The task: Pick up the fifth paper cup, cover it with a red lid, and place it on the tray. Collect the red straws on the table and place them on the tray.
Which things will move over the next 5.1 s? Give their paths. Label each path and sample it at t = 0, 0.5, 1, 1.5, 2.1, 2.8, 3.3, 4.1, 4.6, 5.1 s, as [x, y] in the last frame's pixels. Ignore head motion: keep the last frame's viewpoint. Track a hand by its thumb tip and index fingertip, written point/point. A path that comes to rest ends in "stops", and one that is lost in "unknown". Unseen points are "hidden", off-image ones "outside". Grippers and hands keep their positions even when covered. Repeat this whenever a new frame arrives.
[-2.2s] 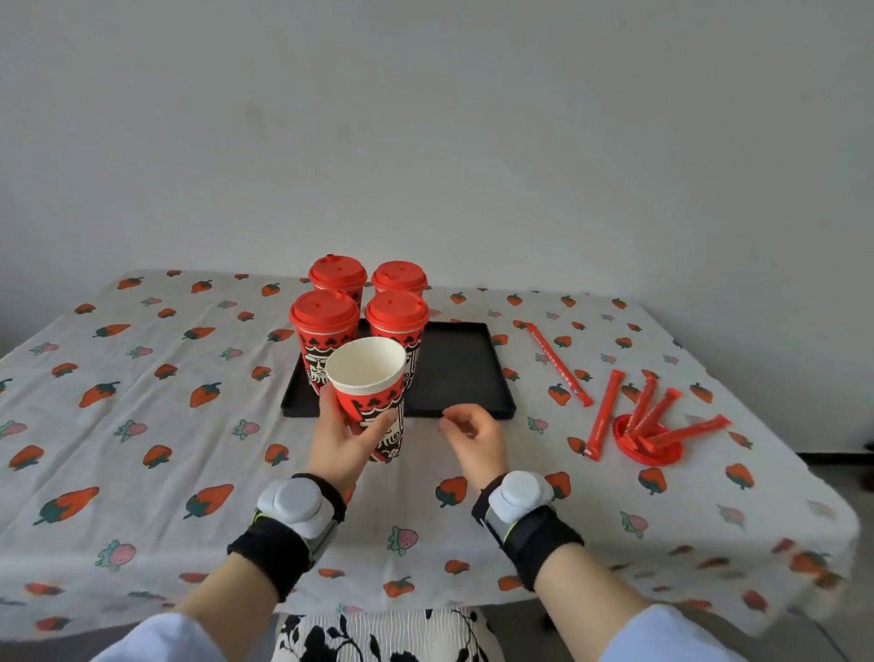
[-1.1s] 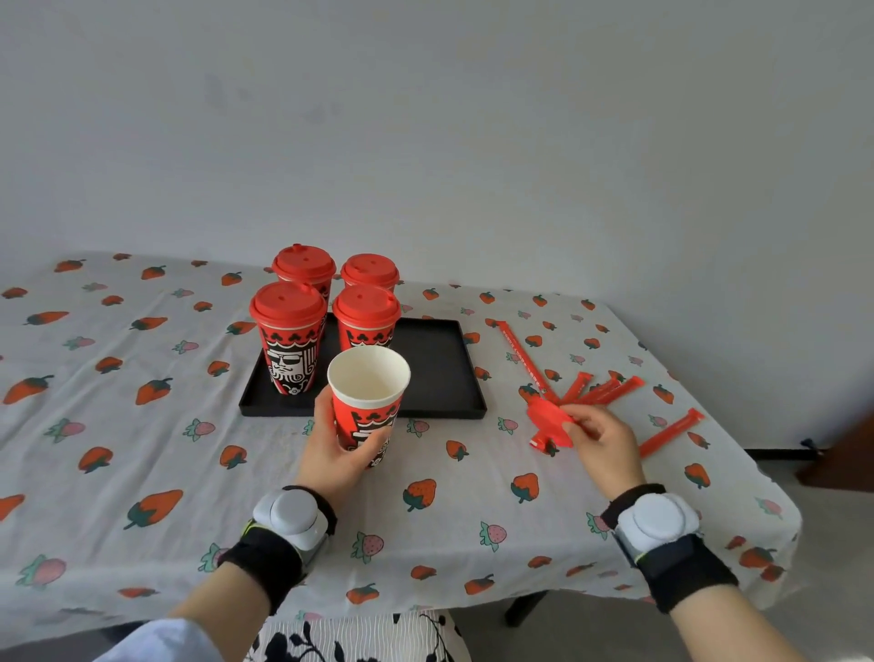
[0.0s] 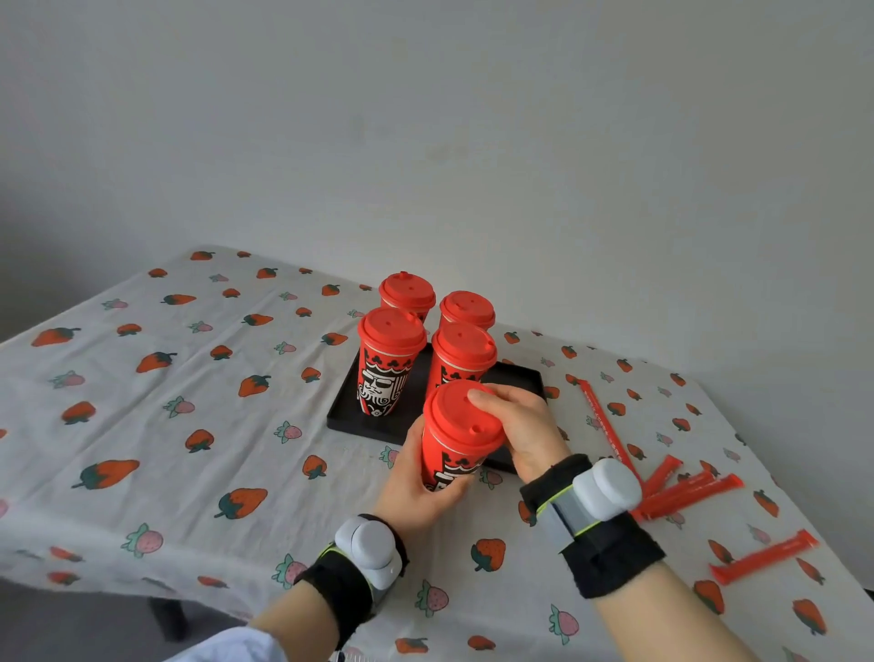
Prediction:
red patterned paper cup: [455, 446] [459, 462] [460, 464] [463, 461] [465, 468] [539, 403] [519, 379] stops
red plastic lid: [466, 415] [467, 417] [475, 415] [474, 414] [480, 420] [552, 368] [528, 348] stops
left hand: [475, 473]/[446, 407] [436, 429]/[424, 391] [450, 390]/[474, 376] [448, 387]/[479, 382] [451, 393]/[463, 372] [443, 440]/[455, 450] [446, 439]/[456, 452] [441, 436]/[454, 449] [474, 451]/[485, 466] [473, 455]/[482, 470]
right hand: [467, 391]/[468, 387] [468, 395]/[474, 383] [471, 393]/[468, 380] [495, 390]/[468, 386] [463, 439]/[472, 406] [509, 420]/[538, 390] [493, 395]/[518, 369] [586, 463]/[609, 439] [746, 556]/[771, 566] [673, 479]/[680, 494]

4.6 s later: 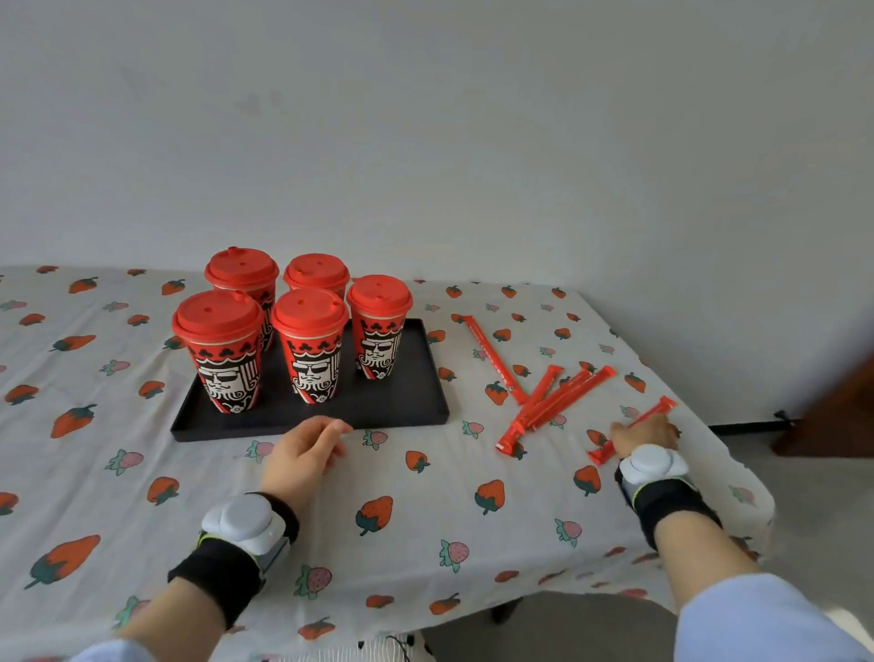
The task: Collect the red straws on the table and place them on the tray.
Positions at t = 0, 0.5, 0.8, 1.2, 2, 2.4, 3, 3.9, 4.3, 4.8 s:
bunch of red wrapped straws: [553, 403] [548, 400] [541, 402] [500, 354] [487, 348] [448, 386] [413, 386] [422, 354] [411, 376] [414, 362]
left hand: [339, 418]/[354, 430] [341, 422]/[353, 434] [340, 421]/[355, 435] [339, 419]/[352, 437] [342, 421]/[354, 441] [337, 407]/[353, 420] [429, 327]/[391, 287] [352, 422]/[366, 427] stops
right hand: [615, 434]/[636, 436] [548, 386]/[557, 397] [528, 390]/[549, 378] [495, 372]/[501, 366] [456, 364]/[461, 346] [420, 425]/[429, 405] [403, 439]/[415, 416] [410, 371]/[430, 362] [421, 369]/[426, 385] [401, 396]/[400, 401]

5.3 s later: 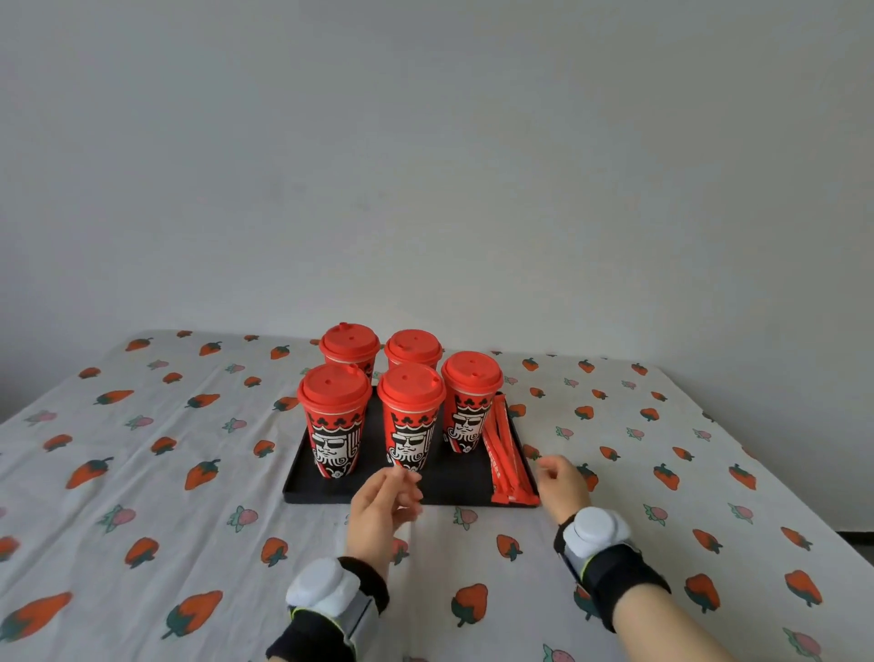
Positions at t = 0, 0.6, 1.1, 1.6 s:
red patterned paper cup: [467, 407] [467, 407] [431, 372] [384, 336]
red plastic lid: [471, 371] [471, 371] [435, 341] [386, 309]
bunch of red wrapped straws: [505, 453] [505, 453] [465, 424] [416, 378]
black rectangular tray: [411, 449] [412, 448] [379, 415] [341, 373]
red patterned lidded cup: [335, 419] [335, 419] [300, 379] [273, 338]
red patterned lidded cup: [410, 418] [410, 418] [372, 381] [333, 342]
red patterned lidded cup: [350, 352] [350, 352] [320, 319] [291, 293]
red patterned lidded cup: [412, 355] [412, 355] [379, 323] [343, 296]
left hand: [399, 471]/[419, 486] [296, 450]/[300, 462] [260, 412]/[270, 425] [243, 369]/[250, 383]
right hand: [543, 471]/[537, 464] [519, 452]/[521, 452] [485, 424]/[487, 443] [433, 377]/[434, 391]

